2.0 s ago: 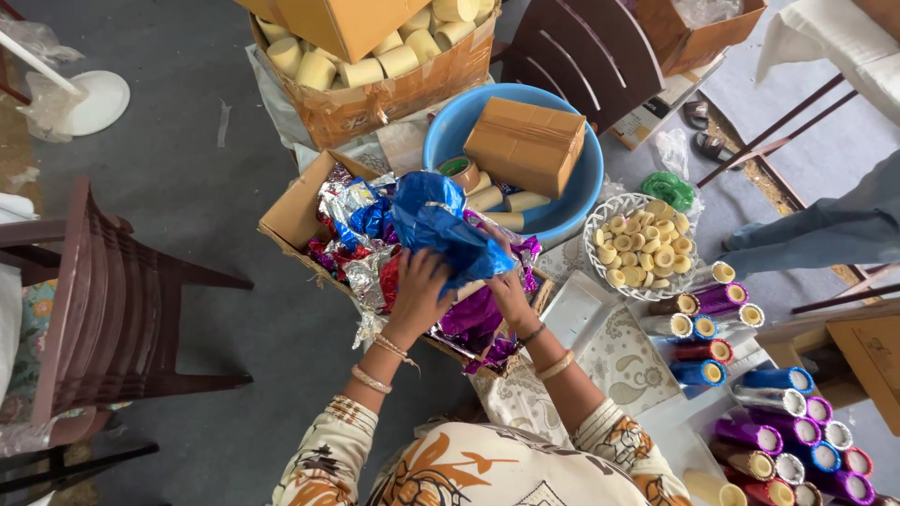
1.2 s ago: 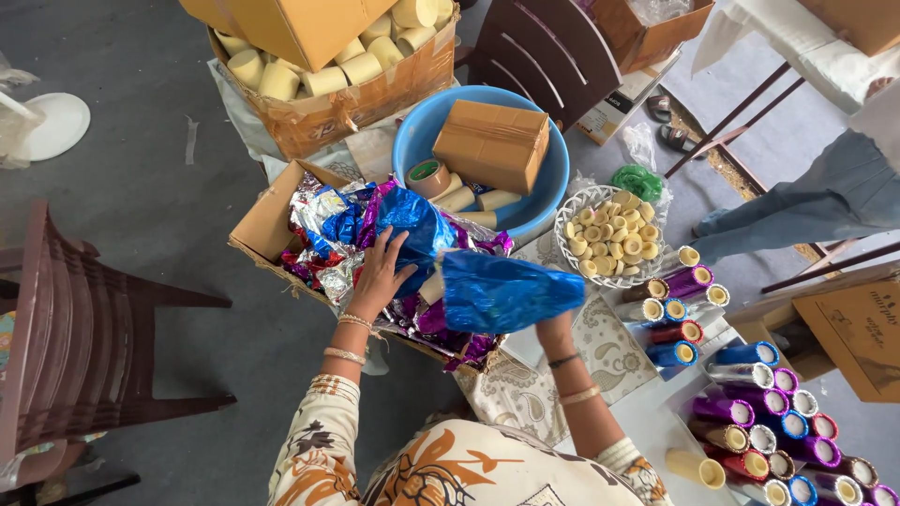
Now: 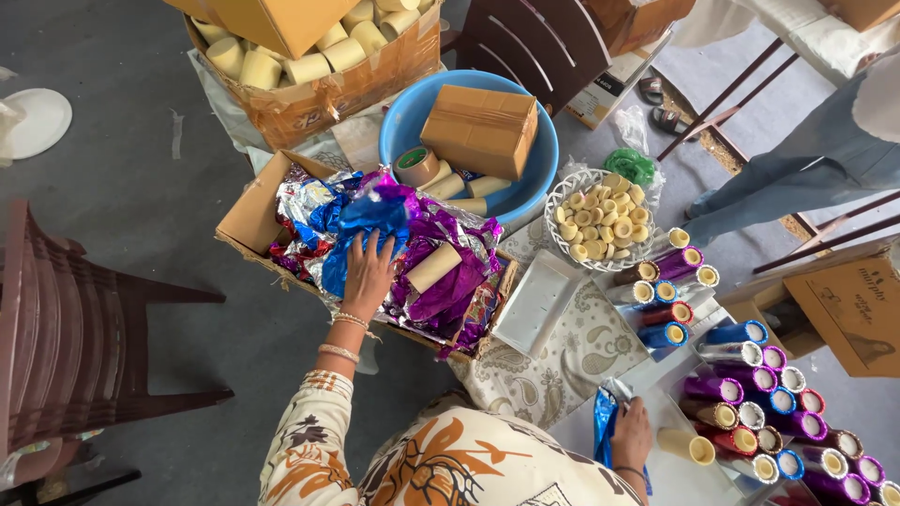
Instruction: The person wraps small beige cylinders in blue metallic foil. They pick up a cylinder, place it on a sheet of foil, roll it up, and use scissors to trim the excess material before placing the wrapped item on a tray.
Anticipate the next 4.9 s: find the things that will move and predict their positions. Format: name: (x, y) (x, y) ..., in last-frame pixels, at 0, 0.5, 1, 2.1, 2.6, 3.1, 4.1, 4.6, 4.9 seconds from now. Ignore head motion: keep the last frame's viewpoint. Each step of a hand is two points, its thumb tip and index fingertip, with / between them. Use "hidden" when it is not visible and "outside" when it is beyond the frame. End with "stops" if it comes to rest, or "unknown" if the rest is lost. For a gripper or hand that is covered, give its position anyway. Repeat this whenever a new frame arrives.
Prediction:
blue foil sheet with silver back: (605, 423) (600, 417) (608, 418) (584, 430) (582, 435) (594, 450) (672, 495) outside outside
crumpled blue foil bundle: (367, 219) (368, 228) (356, 211) (325, 212) (349, 209) (394, 217) hidden hidden hidden
left hand: (393, 265)/(391, 236) (417, 271)/(405, 240) (406, 252)/(379, 217) (366, 210)/(360, 222) (364, 210)/(345, 203) (392, 242)/(381, 235) (657, 471)/(648, 472) (682, 486)/(678, 469) outside/(744, 473)
right hand: (621, 403)/(630, 405) (615, 405)/(624, 403) (621, 410)/(625, 407) (611, 416)/(617, 407) (612, 420)/(618, 412) (634, 437)/(647, 434) outside/(709, 502) outside outside

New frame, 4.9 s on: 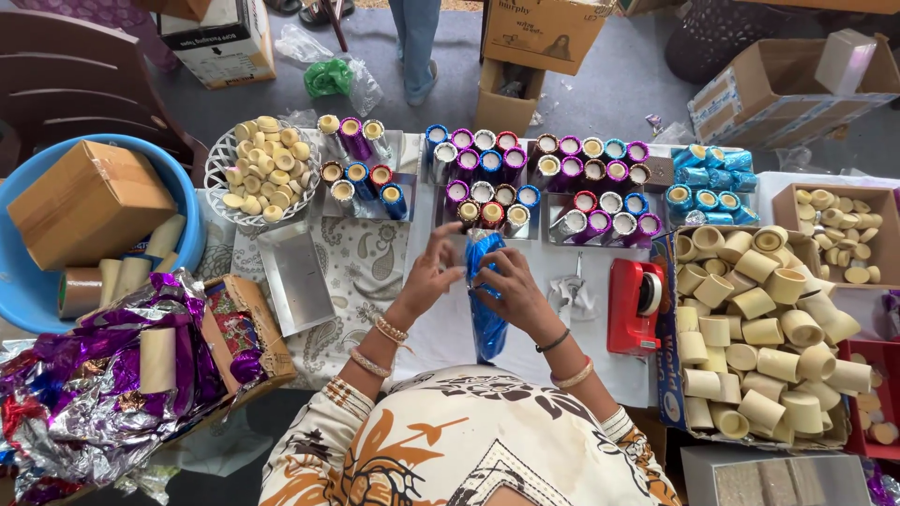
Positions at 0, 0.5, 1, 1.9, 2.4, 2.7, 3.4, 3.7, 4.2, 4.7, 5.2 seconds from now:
blue foil sheet with silver back: (485, 292) (506, 310) (531, 321) (540, 312) (510, 309) (500, 323) (506, 322) (490, 309) (491, 300) (493, 294) (477, 298)
left hand: (460, 273)/(457, 226) (476, 296)/(477, 279) (481, 307)/(484, 292) (480, 322)/(477, 312) (463, 304)/(462, 306) (470, 327)/(472, 327) (489, 347)/(483, 330) (467, 295)/(465, 290) (461, 298)/(459, 289) (472, 281)/(477, 263) (472, 282)/(469, 266)
right hand: (478, 293)/(479, 281) (496, 296)/(492, 286) (515, 300)/(511, 288) (531, 272)/(524, 263) (532, 300)/(522, 258) (487, 295)/(481, 278) (489, 290)/(488, 280) (490, 297)/(492, 286) (491, 301)/(490, 284) (497, 296)/(494, 279) (492, 302)/(486, 287)

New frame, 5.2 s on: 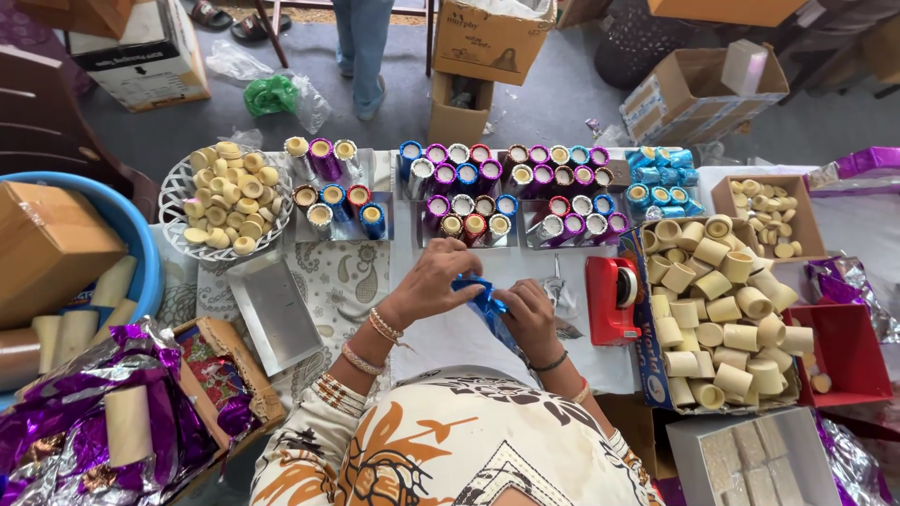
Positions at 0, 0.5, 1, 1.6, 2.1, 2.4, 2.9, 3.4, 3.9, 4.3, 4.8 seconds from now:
blue foil sheet with silver back: (487, 306) (490, 296) (495, 312) (467, 291) (439, 315) (448, 312) (469, 307) (454, 314) stops
left hand: (481, 291)/(476, 276) (479, 298)/(476, 275) (469, 297)/(467, 275) (433, 307)/(442, 289) (388, 335)/(411, 324) (432, 338)/(433, 335) (411, 302)/(422, 300) (422, 300)/(415, 281) (420, 290)/(415, 282) (418, 286)/(413, 279) (417, 293)/(414, 278)
right hand: (499, 308)/(495, 294) (500, 299)/(499, 282) (510, 275)/(513, 265) (486, 243)/(481, 243) (445, 257)/(448, 252) (429, 263)/(429, 258) (436, 321)/(428, 311) (478, 306)/(463, 305) (481, 336)/(482, 308) (495, 342)/(491, 332) (505, 302)/(514, 295)

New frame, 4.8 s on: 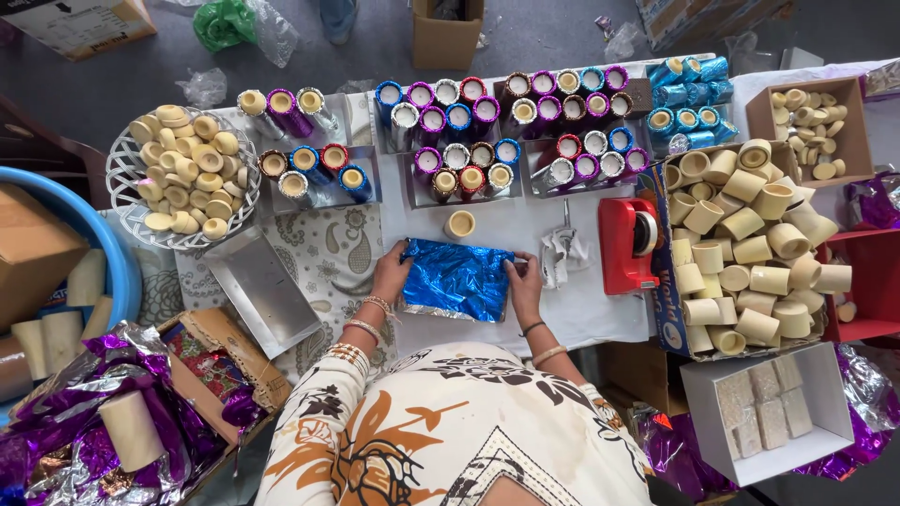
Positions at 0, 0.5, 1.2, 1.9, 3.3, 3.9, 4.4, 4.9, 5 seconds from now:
left hand: (412, 258)/(408, 243) (414, 260)/(410, 240) (412, 259)/(408, 238) (398, 229)/(397, 231) (437, 274)/(438, 261) (448, 287)/(446, 244) (443, 291)/(444, 245) (433, 288)/(427, 241) (434, 289)/(427, 240)
right hand: (506, 261)/(515, 252) (508, 255)/(514, 248) (459, 272)/(459, 248) (456, 277)/(460, 248) (444, 288)/(455, 247) (475, 283)/(497, 243) (494, 253)/(500, 237) (505, 249)/(506, 245) (507, 246)/(507, 243)

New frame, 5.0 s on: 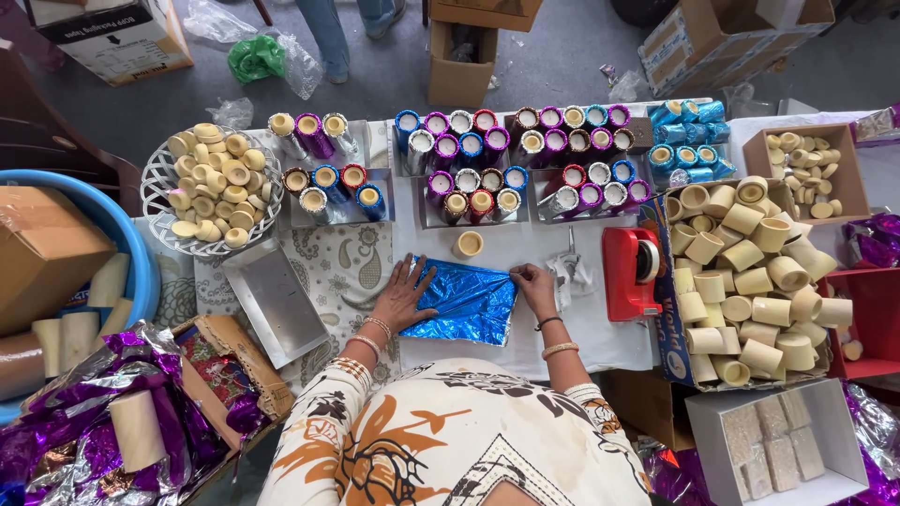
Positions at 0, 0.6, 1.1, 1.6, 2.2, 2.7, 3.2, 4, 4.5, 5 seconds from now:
blue foil sheet with silver back: (463, 302) (457, 306) (465, 312) (463, 298) (470, 293) (459, 277) (462, 280) (462, 293) (472, 300) (479, 306)
blue-handled scissors: (571, 242) (571, 242) (571, 242) (571, 242) (571, 242) (571, 242) (578, 252) (594, 275) (563, 320) (558, 315)
crumpled white cloth: (570, 275) (570, 275) (570, 275) (570, 275) (570, 275) (593, 277) (551, 297) stops
left hand: (438, 312)/(434, 265) (440, 294)/(436, 264) (460, 284)/(459, 275) (458, 273)/(452, 266) (470, 272)/(465, 267) (458, 269)/(457, 263) (470, 273)/(462, 270) (464, 284)/(465, 277) (477, 291)/(478, 283) (485, 302)/(488, 291)
right hand: (511, 274)/(512, 271) (477, 278)/(478, 266) (479, 288)/(482, 277) (499, 273)/(497, 270) (515, 266)/(517, 270) (542, 263)/(552, 255) (570, 272)/(571, 265) (598, 287)/(595, 265) (597, 343)/(566, 325) (593, 336)/(557, 318)

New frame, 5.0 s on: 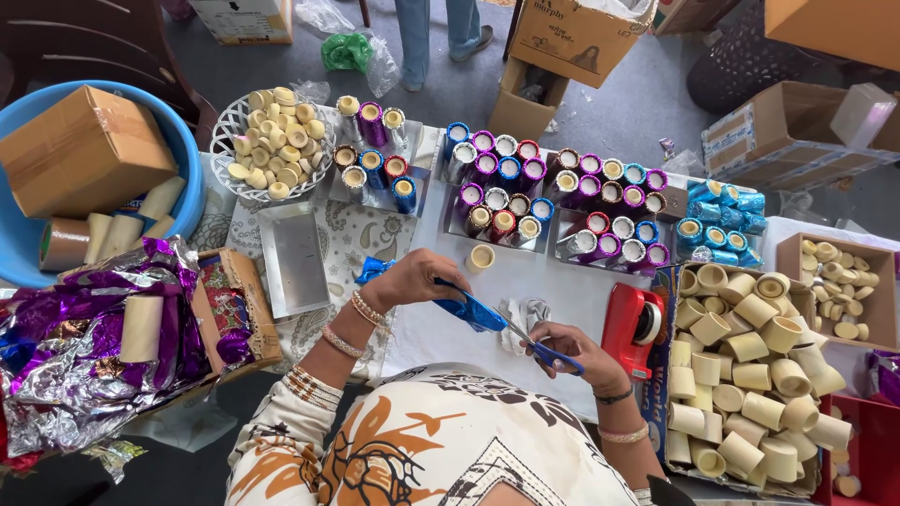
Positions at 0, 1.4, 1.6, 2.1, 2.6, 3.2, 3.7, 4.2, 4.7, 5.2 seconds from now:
blue foil sheet with silver back: (456, 302) (463, 312) (465, 313) (470, 315) (466, 323) (466, 322) (480, 313) (481, 316) (486, 319) (471, 320)
blue-handled scissors: (537, 347) (530, 349) (529, 348) (527, 346) stops
left hand: (462, 300)/(468, 291) (469, 311)/(474, 304) (471, 312)/(476, 305) (475, 315)/(476, 304) (479, 315)/(480, 304) (477, 313)/(473, 297) (483, 317)/(479, 300) (468, 306)/(462, 292) (475, 311)/(470, 297) (464, 303)/(458, 286)
right hand: (556, 366)/(529, 342) (545, 377)/(520, 345) (544, 373)/(518, 345) (544, 370)/(519, 349) (540, 368)/(518, 350) (536, 368)/(522, 349) (537, 364)/(517, 343) (536, 366)/(517, 343) (527, 362)/(515, 338) (529, 365)/(513, 340)

